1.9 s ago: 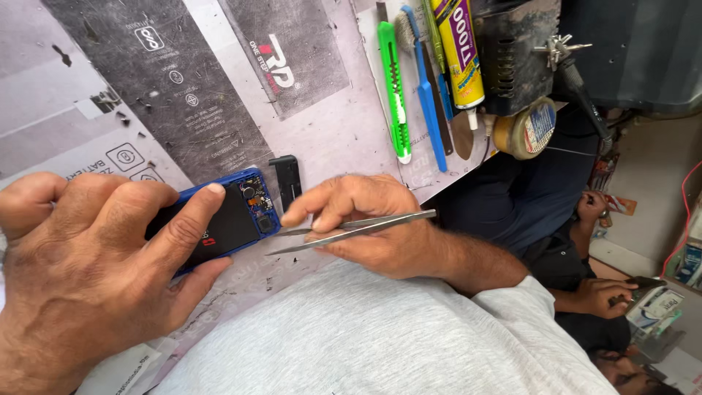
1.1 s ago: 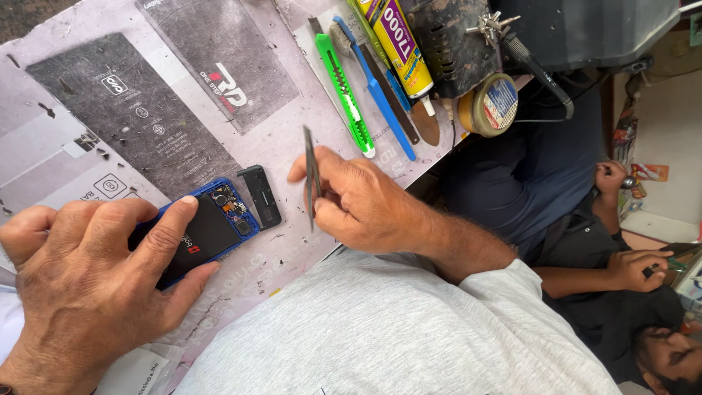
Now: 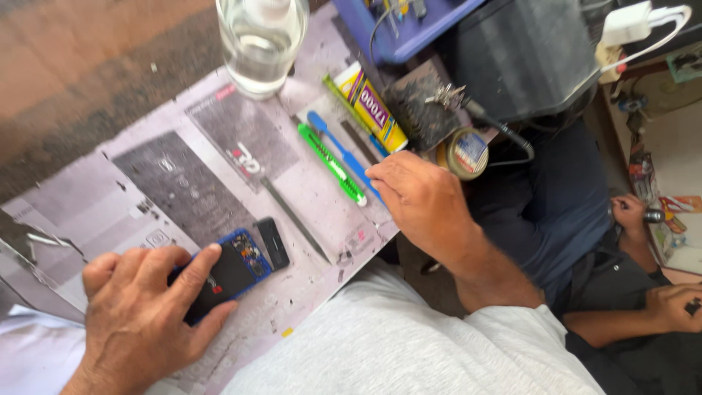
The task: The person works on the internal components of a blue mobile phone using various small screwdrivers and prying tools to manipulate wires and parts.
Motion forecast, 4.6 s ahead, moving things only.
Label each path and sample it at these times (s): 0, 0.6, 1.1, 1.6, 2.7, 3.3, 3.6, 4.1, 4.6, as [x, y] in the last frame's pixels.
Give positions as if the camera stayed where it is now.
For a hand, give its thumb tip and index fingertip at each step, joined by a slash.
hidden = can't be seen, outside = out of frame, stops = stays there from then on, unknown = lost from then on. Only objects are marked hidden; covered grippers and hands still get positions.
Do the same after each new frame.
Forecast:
blue mobile phone: [224, 274] [216, 277] [215, 274] [221, 241] [220, 273] [223, 270] stops
yellow screwdriver: hidden hidden outside [364, 224] [334, 233] [330, 262] stops
black plastic phone cover piece: [273, 242] [273, 242] [273, 242] [273, 242] [278, 208] [288, 171] stops
left hand: [228, 309]/[214, 252] [223, 311]/[205, 254] [224, 311]/[205, 250] [228, 280]/[212, 214] [230, 316]/[208, 252] [235, 310]/[211, 251] [236, 312]/[214, 252] stops
right hand: [369, 179]/[366, 170] outside outside [323, 245]/[296, 234] [274, 244]/[265, 220] [282, 270]/[271, 258] [285, 277]/[272, 263] [312, 266]/[294, 253] [313, 264]/[295, 255]

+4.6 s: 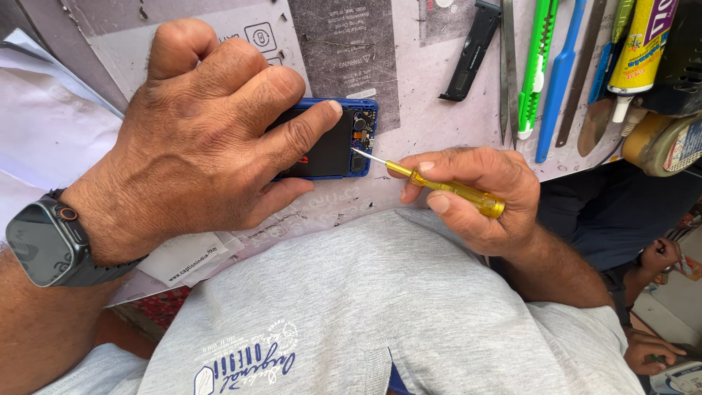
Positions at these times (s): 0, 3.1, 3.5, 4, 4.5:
blue mobile phone: [328, 142] [330, 106] [340, 104] stops
yellow screwdriver: [432, 184] outside outside hidden hidden
green screwdriver: hidden hidden outside [573, 106] [445, 146]
left hand: [306, 197]/[332, 110] [302, 150]/[340, 56] [319, 157]/[363, 67] [312, 162]/[348, 72] [316, 155]/[351, 73]

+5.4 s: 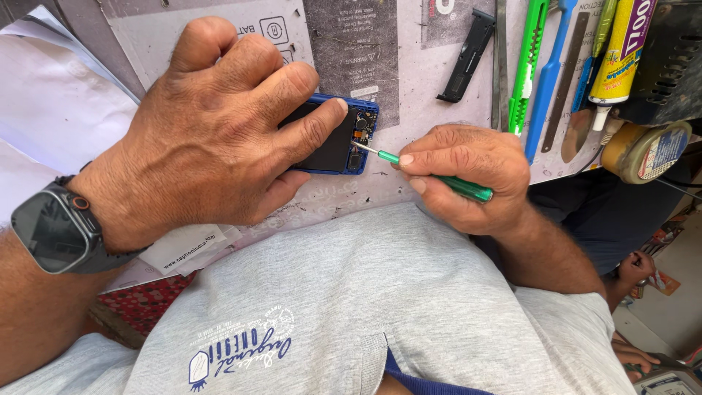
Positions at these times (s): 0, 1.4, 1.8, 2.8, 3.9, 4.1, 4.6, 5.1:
green screwdriver: [424, 172] [414, 154] [392, 156] [382, 160] [376, 162] stops
left hand: [303, 175]/[337, 107] [308, 184]/[336, 107] [313, 185]/[336, 110] [318, 186]/[332, 99] [315, 186]/[328, 97] [316, 186]/[330, 99] [316, 192]/[333, 103] [318, 191]/[333, 105]
right hand: [413, 174]/[405, 160] [405, 169]/[423, 158] [402, 168]/[399, 150] [394, 169]/[388, 155] [389, 176]/[385, 162] [381, 167]/[388, 159] [378, 165]/[386, 157] [374, 166]/[384, 157]

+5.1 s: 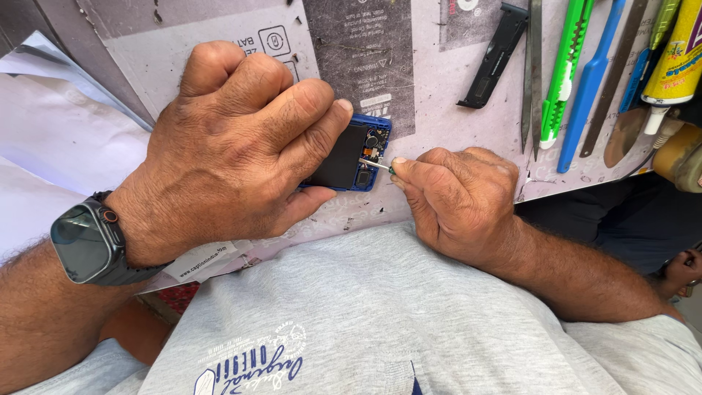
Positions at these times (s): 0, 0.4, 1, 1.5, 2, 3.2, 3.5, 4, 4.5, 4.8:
blue mobile phone: [346, 153] [365, 170] [364, 158] [365, 154] [361, 153] [355, 147] [355, 147] [367, 145] [350, 134] [348, 122]
green screwdriver: [392, 170] [389, 190] [409, 177] [384, 170] [394, 174] [553, 117] stops
green utility knife: [565, 68] [565, 68] [565, 68] [565, 68] [565, 68] [565, 68] [565, 68] [586, 93] [444, 239] [476, 201]
left hand: [330, 201]/[345, 113] [346, 210]/[361, 127] [348, 199]/[368, 115] [349, 195]/[370, 109] [345, 195]/[365, 109] [344, 195]/[357, 104] [343, 197]/[357, 106] [352, 191]/[368, 99] [340, 184]/[345, 84] [351, 173]/[331, 68]
right hand: [390, 175]/[401, 166] [388, 192]/[398, 179] [411, 183]/[417, 171] [422, 201]/[432, 194] [417, 181]/[419, 178] [493, 150]/[508, 121] [578, 115]/[610, 95] [568, 131]/[602, 122] [427, 305]/[429, 184] [443, 208]/[462, 176]

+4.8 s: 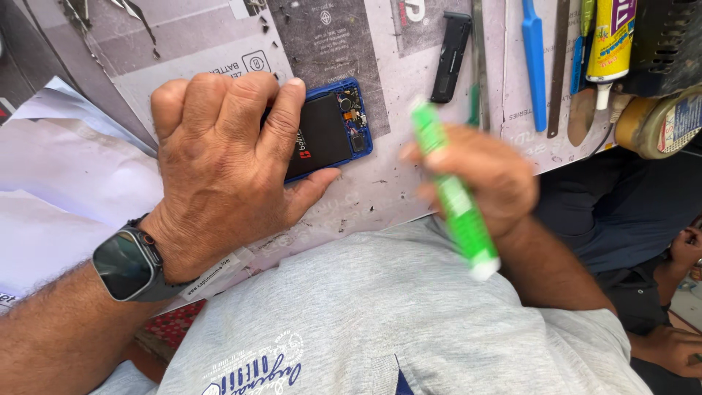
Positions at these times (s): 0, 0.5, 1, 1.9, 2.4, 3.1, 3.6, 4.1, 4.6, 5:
green utility knife: [453, 189] [428, 192] [428, 192] [414, 211] [440, 180] [446, 158] [415, 209] [447, 149] [441, 144] [445, 142]
left hand: [332, 179]/[295, 86] [338, 177]/[295, 86] [339, 175]/[296, 86] [328, 178]/[299, 91] [328, 179]/[298, 88] [331, 179]/[299, 87] [332, 176]/[301, 85] [331, 178]/[321, 87] [337, 178]/[348, 108] [336, 179]/[348, 122]
right hand: [423, 199]/[434, 166] [408, 182]/[415, 163] [405, 180]/[413, 164] [386, 192]/[394, 171] [413, 168]/[415, 155] [432, 153]/[425, 145] [388, 192]/[394, 173] [436, 144]/[426, 133] [430, 139]/[419, 130] [433, 137]/[421, 128]

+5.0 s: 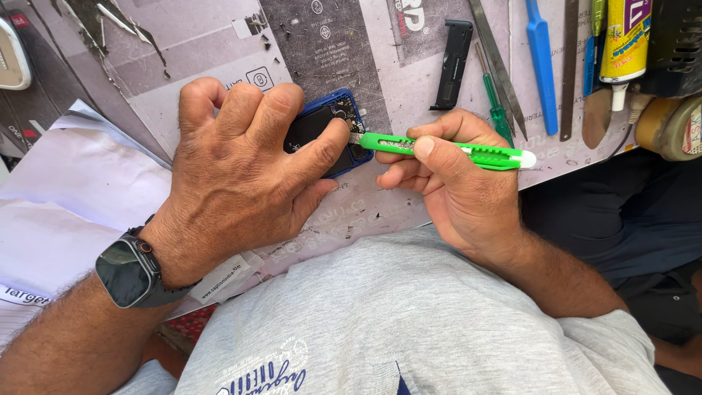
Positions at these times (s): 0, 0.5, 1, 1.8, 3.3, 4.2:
green screwdriver: [495, 105] [495, 105] [495, 105] [495, 105] [502, 107] [387, 166]
green utility knife: [443, 150] [440, 174] [421, 208] [438, 159] [415, 168] [415, 168]
left hand: [337, 188]/[345, 133] [329, 182]/[343, 133] [329, 181]/[341, 131] [326, 183]/[342, 137] [333, 189]/[320, 94] [316, 193]/[299, 99]
right hand: [432, 145]/[421, 136] [420, 166]/[415, 154] [393, 188]/[394, 174] [428, 153]/[419, 145] [487, 132]/[511, 113] [396, 184]/[396, 162]

